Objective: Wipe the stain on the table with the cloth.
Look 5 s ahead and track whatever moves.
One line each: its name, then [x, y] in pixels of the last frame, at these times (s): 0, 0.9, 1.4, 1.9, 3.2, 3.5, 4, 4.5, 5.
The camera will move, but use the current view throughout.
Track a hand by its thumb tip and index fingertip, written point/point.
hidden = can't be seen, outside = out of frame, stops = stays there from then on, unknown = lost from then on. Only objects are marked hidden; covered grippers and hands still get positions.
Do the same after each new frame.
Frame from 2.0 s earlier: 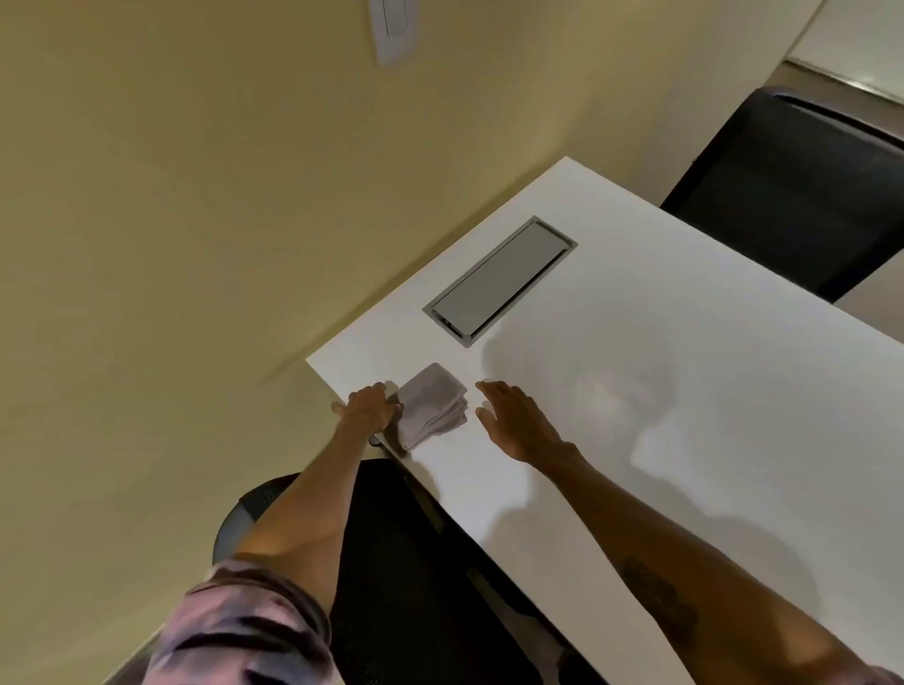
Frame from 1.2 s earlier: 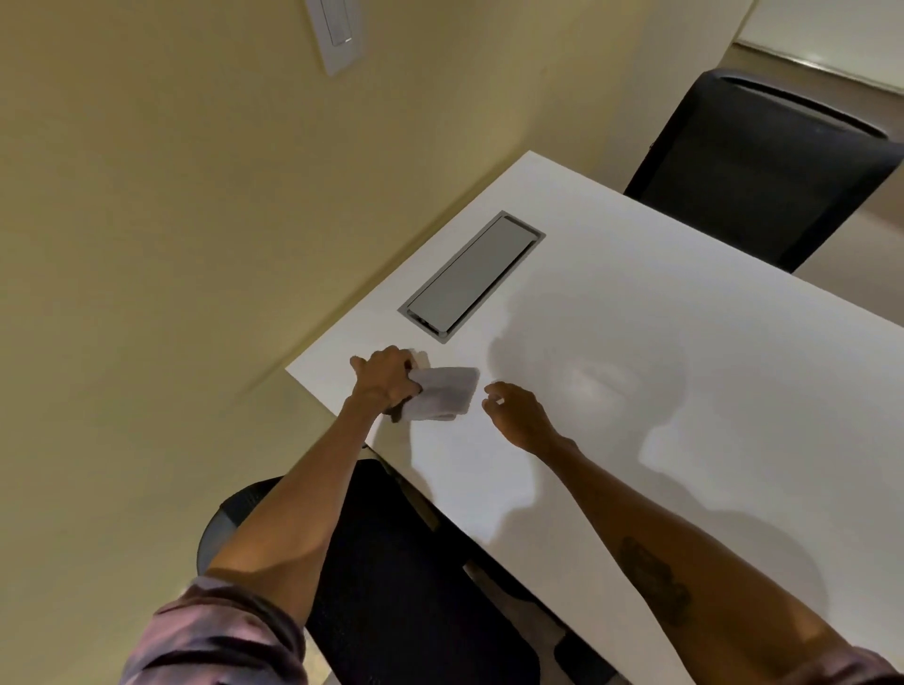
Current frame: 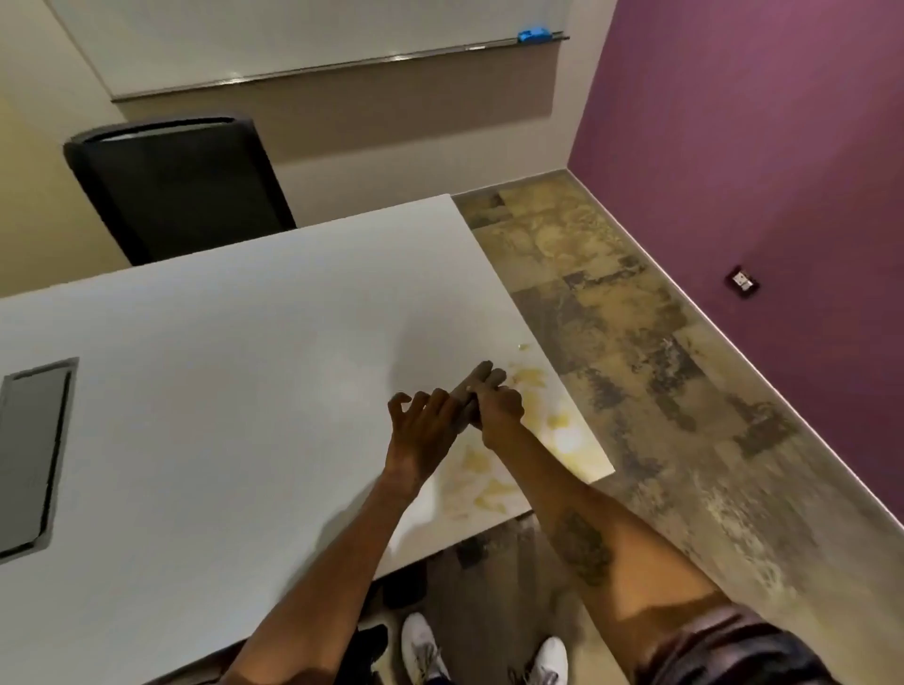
folded grey cloth: [476, 390] [604, 439] [596, 453] [596, 447] [534, 351] [530, 356] [545, 413] [554, 468] [529, 401]
left hand: [443, 424]/[462, 394] [429, 442]/[409, 431] [429, 424]/[404, 405] [423, 429]/[404, 406] [418, 429]/[402, 405] [419, 430]/[402, 406] [421, 431]/[403, 410] [417, 455]/[398, 427] [418, 455]/[397, 429]
right hand: [471, 382]/[482, 397] [581, 440]/[604, 441] [564, 443]/[608, 423] [577, 429]/[602, 419] [517, 339]/[526, 320] [511, 344]/[514, 327] [528, 422]/[521, 396] [533, 453]/[547, 429] [512, 381]/[533, 374]

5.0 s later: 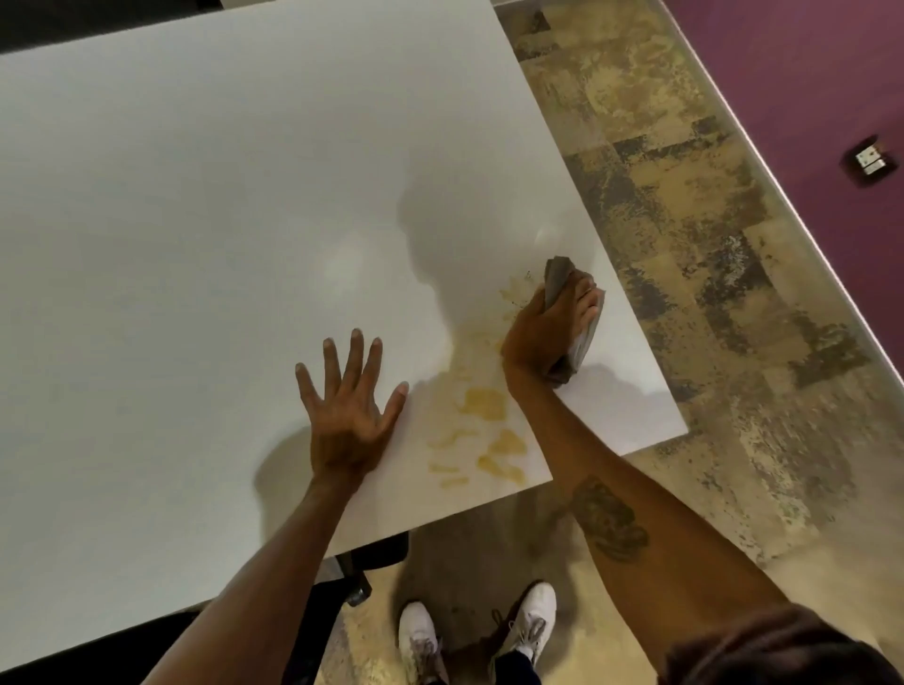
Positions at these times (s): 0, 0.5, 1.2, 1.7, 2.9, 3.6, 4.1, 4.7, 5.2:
folded grey cloth: [569, 318] [513, 265] [516, 409] [509, 436] [433, 321] [438, 488] [450, 517] [466, 523] [574, 479]
left hand: [397, 388]/[368, 347] [395, 387]/[367, 346] [383, 408]/[371, 360] [366, 413]/[337, 366] [344, 406]/[335, 366] [350, 409]/[339, 373] [356, 408]/[344, 372] [353, 406]/[339, 373] [367, 403]/[346, 375]
right hand: [549, 287]/[584, 277] [481, 257]/[487, 225] [488, 427]/[475, 387] [480, 410]/[515, 388] [407, 330]/[398, 291] [415, 515]/[393, 478] [427, 546]/[399, 537] [465, 555]/[404, 536] [568, 506]/[513, 487]

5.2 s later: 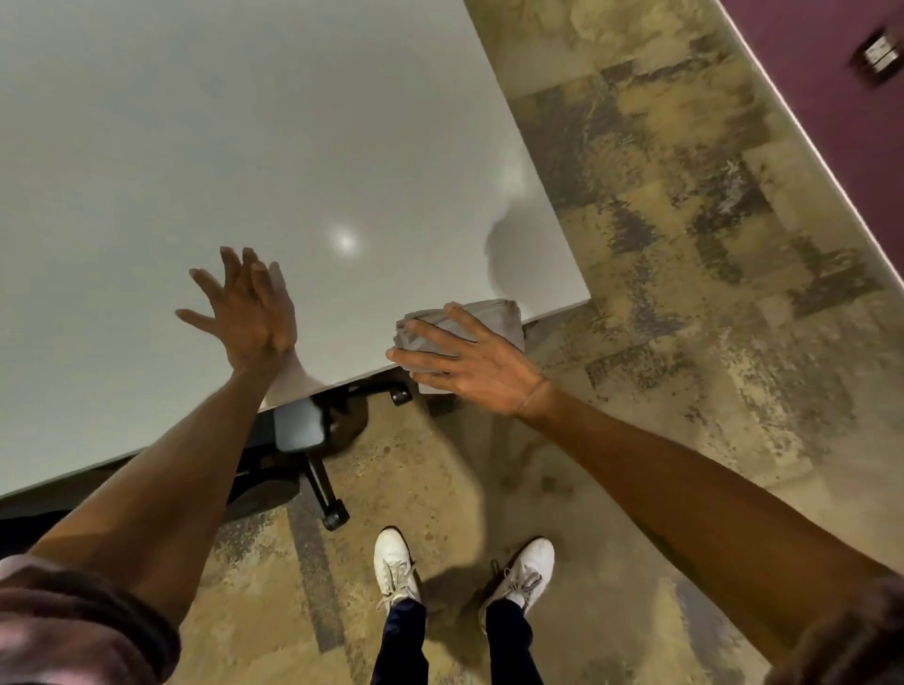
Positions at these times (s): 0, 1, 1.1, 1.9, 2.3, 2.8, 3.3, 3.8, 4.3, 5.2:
folded grey cloth: [460, 339] [658, 290] [669, 289] [594, 227] [585, 193] [560, 118] [544, 55] [462, 76] [441, 128] [317, 213]
left hand: [266, 278]/[252, 257] [271, 271]/[249, 265] [274, 271]/[250, 267] [282, 264]/[251, 260] [286, 263]/[250, 259] [281, 257]/[246, 252] [278, 260]/[244, 252] [283, 253]/[244, 252] [281, 259]/[248, 256] [229, 265]/[218, 243]
right hand: [447, 360]/[402, 351] [652, 295]/[646, 269] [689, 275]/[681, 250] [598, 214]/[607, 206] [616, 181]/[594, 191] [576, 112]/[568, 115] [552, 44]/[548, 49] [456, 66]/[454, 44] [433, 112]/[440, 87] [295, 227]/[301, 189]

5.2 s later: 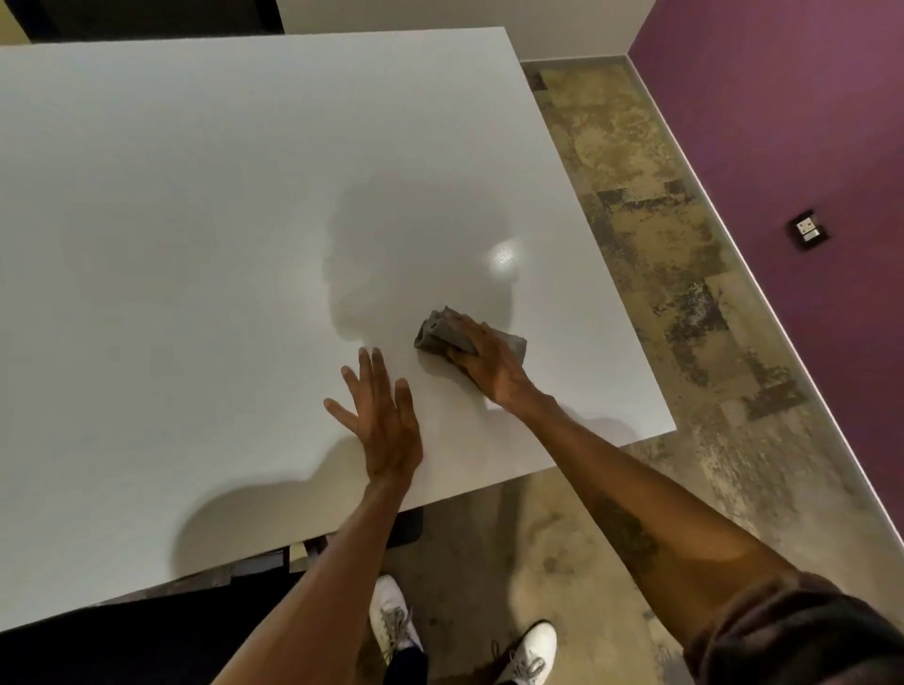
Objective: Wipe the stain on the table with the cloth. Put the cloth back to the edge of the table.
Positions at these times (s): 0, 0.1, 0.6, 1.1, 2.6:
folded grey cloth: [468, 338] [460, 365] [443, 479] [332, 500] outside
left hand: [396, 381]/[373, 353] [393, 389]/[370, 357] [354, 408]/[363, 412] [271, 494]/[270, 512] outside
right hand: [448, 349]/[451, 313] [441, 378]/[440, 340] [423, 489]/[409, 447] [331, 505]/[327, 493] outside

